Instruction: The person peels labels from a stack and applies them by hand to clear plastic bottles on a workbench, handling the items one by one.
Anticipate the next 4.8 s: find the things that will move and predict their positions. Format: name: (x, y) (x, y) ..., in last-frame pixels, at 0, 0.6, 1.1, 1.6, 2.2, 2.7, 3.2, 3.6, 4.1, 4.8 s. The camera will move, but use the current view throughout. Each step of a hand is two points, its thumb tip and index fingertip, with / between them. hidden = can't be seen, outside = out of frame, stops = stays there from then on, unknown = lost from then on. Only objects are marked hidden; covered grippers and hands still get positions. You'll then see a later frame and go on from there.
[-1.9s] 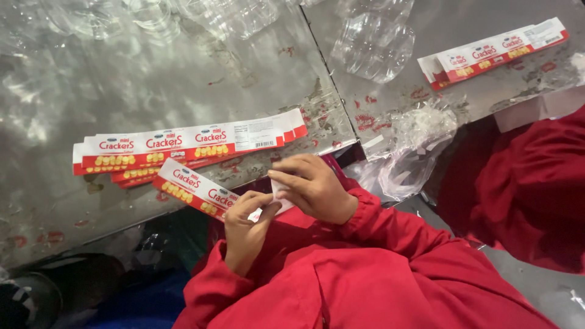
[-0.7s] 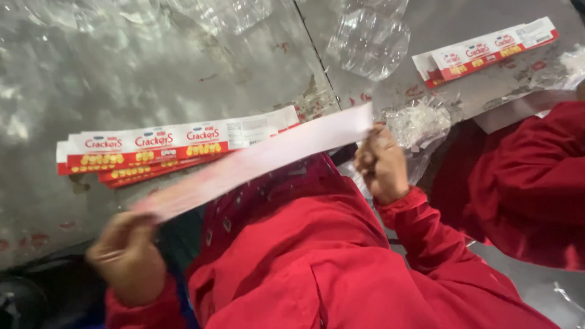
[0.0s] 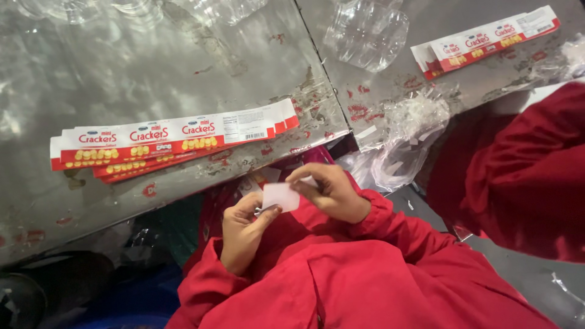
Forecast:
red and white Crackers label: (272, 194) (262, 193) (260, 192) (263, 190) (268, 193) (265, 193) (260, 194) stops
clear plastic bottle: (367, 36) (367, 36) (367, 36) (367, 36) (367, 36) (367, 36) (367, 36) (367, 36) (367, 36) (324, 97)
small white backing strip: hidden hidden hidden hidden hidden (336, 148) (404, 139) hidden hidden hidden
left hand: (277, 210)/(279, 202) (291, 215)/(290, 197) (289, 213)/(287, 199) (290, 214)/(289, 199) (286, 209)/(282, 190) (289, 215)/(286, 200) (284, 212)/(279, 198) stops
right hand: (295, 190)/(289, 183) (292, 194)/(288, 191) (289, 205)/(284, 192) (290, 205)/(286, 190) (298, 193)/(302, 181) (341, 144)/(342, 151) (399, 136)/(403, 132) (413, 134)/(415, 130) (353, 45)/outside (318, 129)/(379, 92)

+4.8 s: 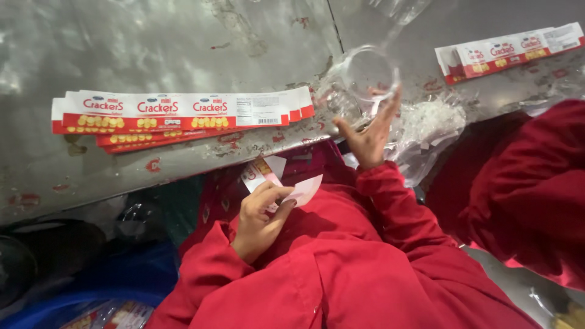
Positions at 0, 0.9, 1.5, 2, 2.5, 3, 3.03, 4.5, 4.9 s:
red and white Crackers label: (270, 181) (430, 184) (373, 173) (339, 158) (333, 163) (351, 169) (344, 171) (290, 179) (297, 158)
clear plastic bottle: (356, 87) (338, 111) (298, 199) (294, 198) (300, 202) (295, 199) (295, 199) (257, 209) (247, 184)
left hand: (292, 203)/(292, 191) (328, 134)/(330, 114) (280, 183)/(270, 136) (274, 178)/(264, 136) (273, 181)/(269, 139) (274, 190)/(264, 142) (273, 190)/(264, 143) (248, 182)/(244, 173) (278, 190)/(253, 184)
right hand: (336, 120)/(406, 88) (422, 168)/(416, 153) (378, 149)/(380, 138) (362, 152)/(364, 147) (358, 154)/(359, 149) (370, 155)/(370, 151) (366, 156)/(366, 152) (306, 191)/(315, 140) (295, 188)/(294, 179)

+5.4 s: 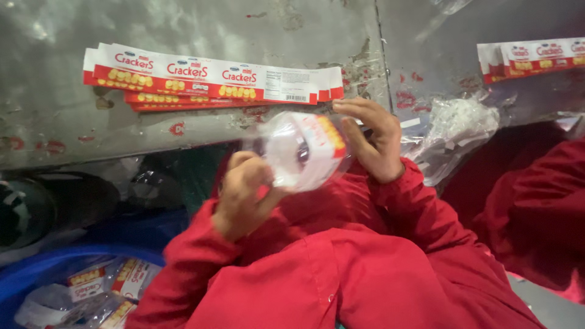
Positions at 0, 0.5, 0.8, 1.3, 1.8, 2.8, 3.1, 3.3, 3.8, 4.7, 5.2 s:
red and white Crackers label: (210, 78) (210, 78) (210, 78) (231, 80) (234, 91) (236, 81) stops
left hand: (291, 187)/(268, 179) (203, 223)/(193, 193) (274, 110)/(267, 74) (288, 97)/(289, 73) (279, 96)/(276, 96) (306, 112)/(296, 58) (309, 112)/(295, 57) (308, 111)/(295, 56) (303, 108)/(286, 72) (291, 99)/(288, 79) (275, 98)/(283, 84)
right hand: (347, 122)/(338, 110) (303, 107)/(311, 61) (304, 106)/(308, 73) (310, 104)/(318, 72) (317, 110)/(324, 87) outside (404, 77)/(439, 32) (435, 79)/(496, 53) (406, 47)/outside (459, 18)/outside (487, 88)/(554, 79)

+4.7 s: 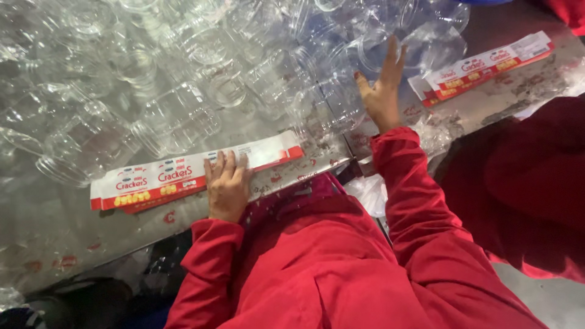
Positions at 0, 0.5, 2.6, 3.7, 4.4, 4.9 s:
red and white Crackers label: (197, 173) (197, 173) (182, 172) (205, 151) (284, 211) (275, 207)
left hand: (251, 169)/(244, 154) (239, 171)/(242, 159) (233, 169)/(229, 166) (221, 186)/(216, 186) (282, 219)/(282, 210) (272, 221)/(266, 204)
right hand: (359, 72)/(394, 33) (408, 111)/(453, 91) outside (292, 217)/(282, 153) (281, 212)/(277, 193) (344, 142)/(333, 155)

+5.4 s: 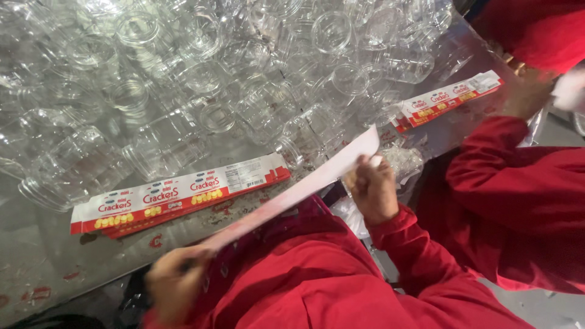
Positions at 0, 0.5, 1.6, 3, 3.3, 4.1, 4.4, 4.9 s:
red and white Crackers label: (292, 194) (244, 253) (252, 245) (334, 186) (294, 202) (273, 246) (254, 242) (265, 226)
clear plastic bottle: (311, 135) (311, 135) (311, 135) (248, 259) (247, 258) (261, 252) (239, 229) (256, 232)
left hand: (206, 253)/(199, 251) (272, 254)/(272, 250) (261, 248)/(257, 234) (236, 222)/(244, 219) (231, 246)/(221, 217) (225, 263)/(218, 227) (219, 247)/(218, 247) (258, 262)/(243, 249)
right hand: (360, 164)/(356, 159) (273, 250)/(270, 239) (376, 174)/(382, 166) (344, 185)/(343, 176) (313, 189)/(310, 186) (282, 253)/(277, 233) (272, 252)/(294, 204) (276, 219)/(267, 207)

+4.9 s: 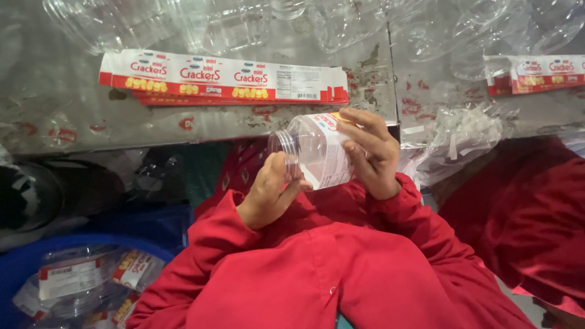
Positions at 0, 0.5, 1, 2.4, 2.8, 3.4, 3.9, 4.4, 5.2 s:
clear plastic bottle: (315, 151) (62, 274) hidden hidden hidden hidden hidden hidden hidden
red and white Crackers label: (221, 79) (221, 79) (216, 81) (296, 158) (301, 161) (297, 174) (295, 163) (282, 122) (307, 154)
small white backing strip: hidden hidden hidden hidden hidden hidden (222, 150) (146, 157) hidden
left hand: (304, 182)/(295, 163) (132, 255)/(88, 272) (283, 112)/(279, 89) (291, 143)/(289, 129) (312, 160)/(310, 147) (301, 164)/(301, 157) (191, 125)/(212, 137) (183, 128)/(150, 118) (298, 164)/(297, 152)
right hand: (343, 146)/(341, 129) (323, 105)/(319, 76) (315, 110)/(312, 76) (311, 164)/(304, 150) (306, 171)/(306, 167) (302, 175)/(303, 168) (307, 170)/(305, 165) (461, 99)/(494, 83) (297, 171)/(302, 165)

